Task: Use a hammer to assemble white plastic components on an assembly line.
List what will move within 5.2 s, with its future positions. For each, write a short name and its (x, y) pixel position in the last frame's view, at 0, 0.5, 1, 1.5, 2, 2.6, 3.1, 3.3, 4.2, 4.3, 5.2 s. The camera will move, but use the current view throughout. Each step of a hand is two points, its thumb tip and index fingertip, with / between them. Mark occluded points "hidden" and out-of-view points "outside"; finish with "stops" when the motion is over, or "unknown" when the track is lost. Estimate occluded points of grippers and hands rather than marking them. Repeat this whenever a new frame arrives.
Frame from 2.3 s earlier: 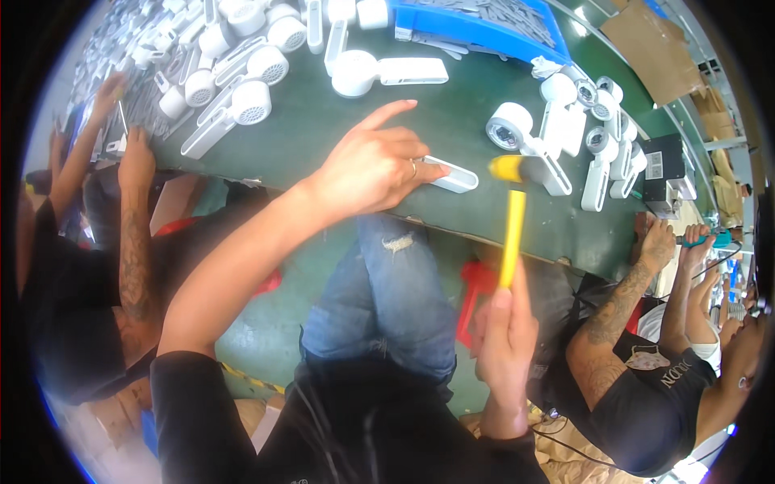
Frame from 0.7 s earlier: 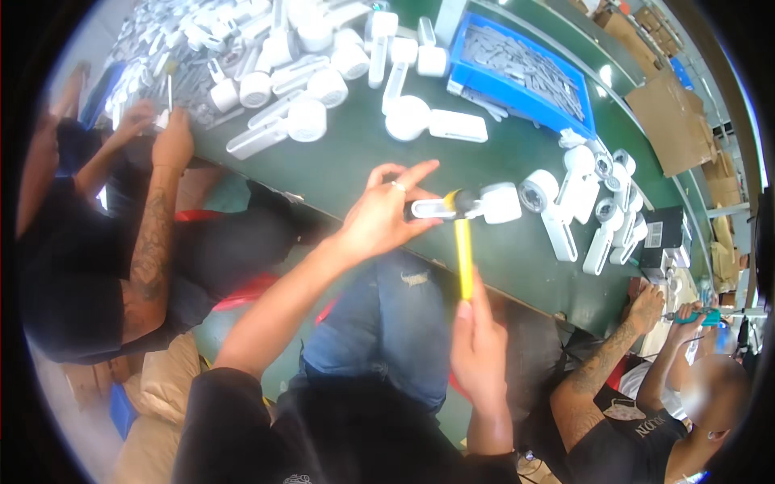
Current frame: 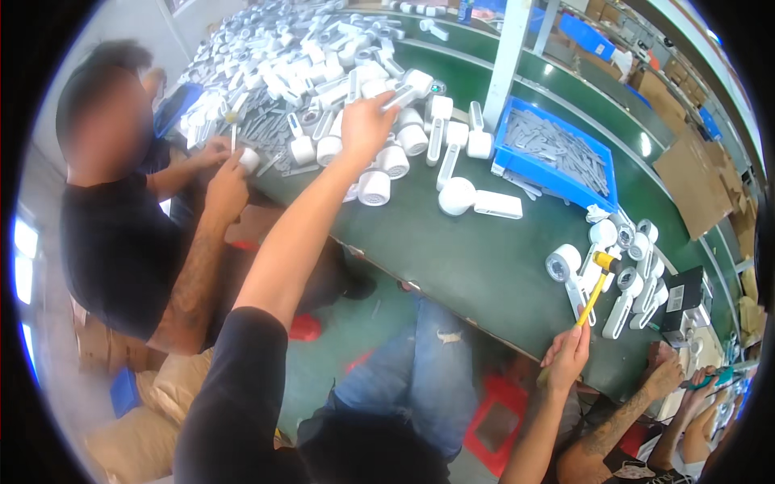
yellow mallet: (593, 296) (596, 305) (595, 303) (592, 307) (575, 307) (555, 265) (543, 264) (542, 265) (543, 284) (543, 283) (540, 341)
white plastic handled housing: (475, 201) (465, 206) (482, 273) (482, 273) (482, 273) (491, 275) (494, 280) (498, 281) (490, 295) (491, 297) (501, 290)
gray plastic strip: hidden hidden hidden hidden (523, 342) (513, 287) (511, 290) (512, 290) (501, 301) (501, 304) (514, 297)
left hand: (399, 111)/(392, 95) (458, 215)/(469, 189) (512, 207)/(518, 195) (519, 193)/(519, 191) (516, 338)/(551, 308) (487, 286)/(503, 246) (491, 288)/(499, 272) (490, 290)/(496, 278) (480, 301)/(496, 289) (485, 301)/(506, 294) (494, 297)/(506, 294)
right hand: (577, 325)/(580, 306) (575, 333)/(578, 312) (573, 333)/(574, 314) (569, 336)/(569, 316) (535, 337)/(535, 325) (532, 298)/(533, 296) (530, 297)/(532, 296) (529, 299)/(531, 299) (519, 303)/(513, 305) (517, 304)/(512, 306) (519, 379)/(535, 354)

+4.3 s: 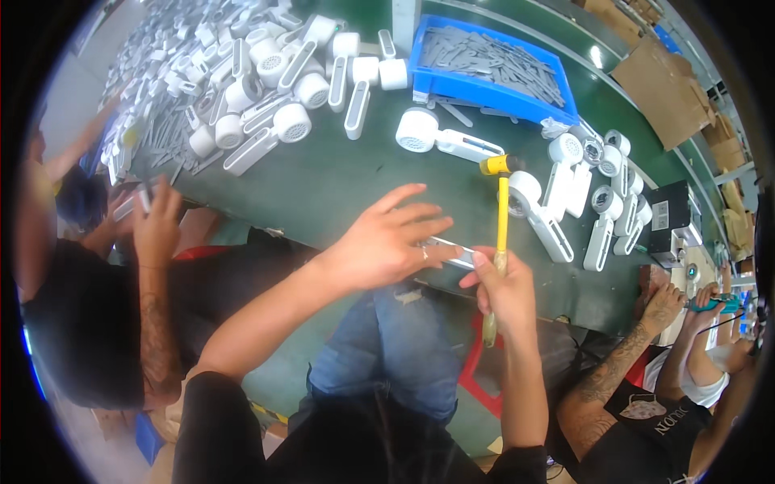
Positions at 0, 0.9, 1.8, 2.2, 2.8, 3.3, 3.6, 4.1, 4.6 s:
yellow mallet: (503, 220) (510, 290) (523, 301) (503, 261) (463, 261) (536, 223) (551, 224) (556, 239) (549, 240)
white plastic handled housing: (441, 249) (451, 239) (469, 217) (466, 214) (464, 214) (420, 194) (266, 53) (351, 23) (351, 23)
white plastic handled housing: (441, 138) (441, 138) (441, 138) (441, 138) (441, 138) (441, 138) (441, 138) (446, 136) (412, 213)
gray plastic strip: (455, 255) (468, 245) (453, 228) (442, 220) (424, 225) (379, 210) hidden hidden hidden
left hand: (433, 257)/(457, 245) (444, 249)/(458, 243) (426, 259)/(450, 242) (415, 242)/(430, 226) (420, 244)/(409, 178) (376, 228)/(366, 192) (248, 76)/(238, 67) (437, 158)/(452, 120) (425, 180)/(392, 190)
right hand: (476, 251)/(471, 252) (494, 340)/(508, 305) (507, 354)/(520, 316) (486, 322)/(504, 281) (462, 318)/(477, 276) (528, 268)/(536, 239) (537, 255)/(534, 234) (528, 268)/(526, 248) (517, 269)/(519, 248)

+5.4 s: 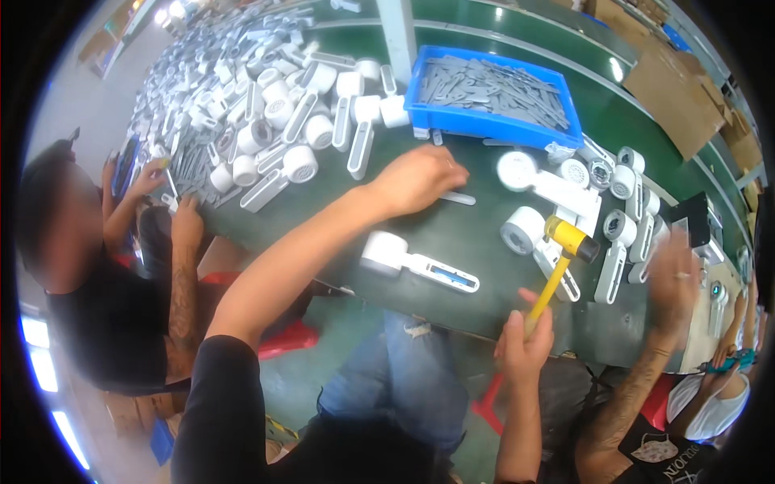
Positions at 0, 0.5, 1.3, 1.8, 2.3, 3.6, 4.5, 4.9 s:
yellow mallet: (551, 284) (559, 278) (497, 234) (480, 227) (481, 233) (506, 260) (496, 328) (493, 325)
white plastic handled housing: (411, 261) (411, 261) (423, 261) (429, 266) (425, 265) (449, 280) (446, 279) (440, 273)
gray plastic strip: (457, 197) (454, 216) (448, 269) (443, 275) (441, 274) (458, 287) stops
left hand: (457, 185)/(458, 180) (426, 212)/(430, 205) (427, 278)/(428, 240) (427, 279)/(427, 263) (429, 279)/(426, 245) (437, 290)/(454, 284) (438, 293)/(452, 281) (442, 284)/(452, 241)
right hand: (512, 314)/(519, 292) (515, 304)/(519, 288) (473, 274)/(475, 276) (469, 275)/(473, 274) (468, 281)/(469, 271) (478, 284)/(480, 282) (485, 378)/(503, 339) (477, 373)/(498, 333)

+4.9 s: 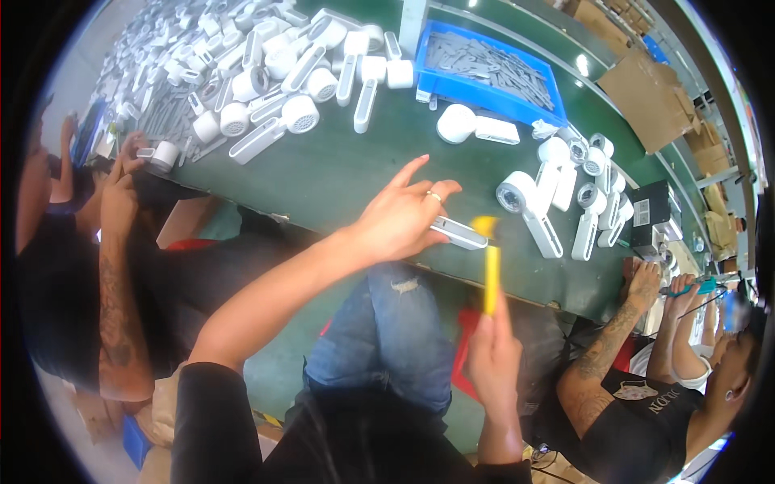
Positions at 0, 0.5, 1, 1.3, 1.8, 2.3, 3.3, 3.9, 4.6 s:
yellow mallet: (492, 273) (534, 264) (494, 250) (472, 233) (467, 235) (474, 234) (455, 243) (530, 216) (534, 222)
white plastic handled housing: (438, 225) (441, 219) (431, 190) (434, 192) (437, 193) (439, 193) (442, 201) (398, 156) hidden
gray plastic strip: (459, 234) (475, 254) (414, 202) (413, 199) (417, 199) (419, 198) (407, 203) (369, 170) hidden
left hand: (440, 236)/(455, 193) (450, 243)/(477, 242) (396, 227)/(407, 200) (389, 219)/(404, 198) (390, 222)/(405, 201) (394, 216)/(407, 196) (399, 221)/(387, 150) (357, 189)/(355, 163) (444, 140)/(454, 109)
right hand: (480, 319)/(495, 282) (523, 306)/(528, 279) (490, 301)/(494, 269) (468, 293)/(477, 254) (468, 288)/(479, 251) (471, 289)/(483, 253) (454, 296)/(466, 254) (522, 251)/(528, 229) (521, 253)/(519, 228)

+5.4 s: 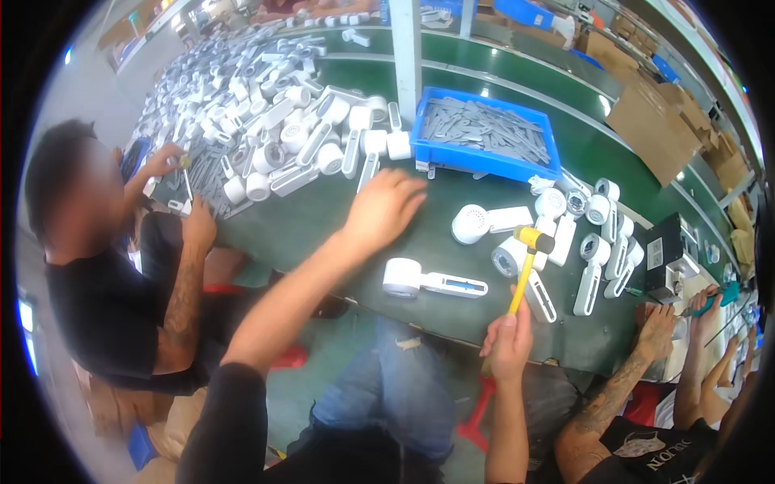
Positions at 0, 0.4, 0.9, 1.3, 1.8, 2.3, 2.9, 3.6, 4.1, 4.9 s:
yellow mallet: (523, 278) (522, 285) (543, 296) (555, 293) (542, 271) (493, 253) (487, 268) (495, 335) (495, 343) (496, 335)
white plastic handled housing: (425, 281) (425, 281) (425, 281) (432, 280) (427, 278) (436, 284) (438, 295) (438, 292) (438, 291) (419, 268)
gray plastic strip: hidden (438, 190) (434, 278) (485, 310) (469, 279) (454, 289) (449, 301) (454, 298) (454, 297) (402, 283)
left hand: (422, 207)/(421, 195) (430, 217)/(429, 208) (413, 273)/(430, 261) (430, 296)/(434, 271) (427, 290)/(432, 250) (429, 291)/(435, 280) (429, 298)/(446, 291) (434, 298)/(448, 298) (433, 298)/(447, 295) (396, 303)/(412, 282)
right hand: (510, 314)/(513, 288) (508, 319)/(511, 292) (491, 324)/(498, 304) (509, 315)/(504, 315) (488, 287)/(487, 281) (471, 290)/(473, 287) (464, 294)/(461, 295) (485, 382)/(499, 351) (477, 389)/(493, 356) (487, 377)/(496, 347)

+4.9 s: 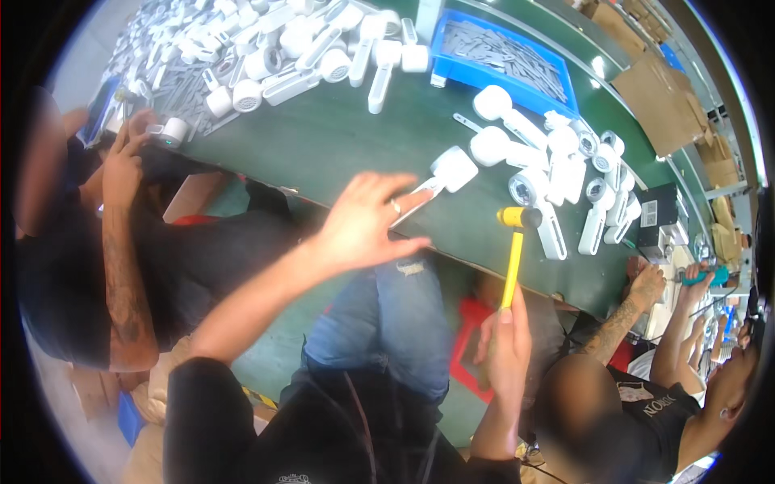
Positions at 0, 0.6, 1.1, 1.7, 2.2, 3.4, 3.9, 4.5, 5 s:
yellow mallet: (512, 263) (453, 208) (456, 215) (449, 210) (408, 217) (479, 205) (528, 215) (541, 239) (537, 242)
white plastic handled housing: (436, 183) (435, 175) (434, 174) (436, 174) (440, 174) (439, 172) (341, 151) hidden hidden
white plastic handled housing: (506, 150) (506, 150) (506, 150) (506, 150) (506, 150) (506, 150) (506, 150) (506, 150) (481, 134)
gray plastic strip: (415, 198) (414, 180) (412, 180) (404, 182) (415, 180) (415, 177) (323, 170) hidden hidden
left hand: (407, 221)/(428, 198) (394, 198)/(403, 180) (395, 198)/(405, 180) (397, 201)/(390, 139) (401, 199)/(375, 123) (397, 196)/(403, 178) (314, 192)/(310, 174) (383, 56)/(382, 39) (456, 136)/(463, 107)
right hand: (504, 306)/(509, 276) (456, 267)/(470, 230) (459, 274)/(476, 236) (442, 269)/(454, 227) (425, 274)/(436, 227) (473, 265)/(490, 228) (517, 249)/(520, 224) (506, 257)/(517, 232) (503, 259)/(501, 251)

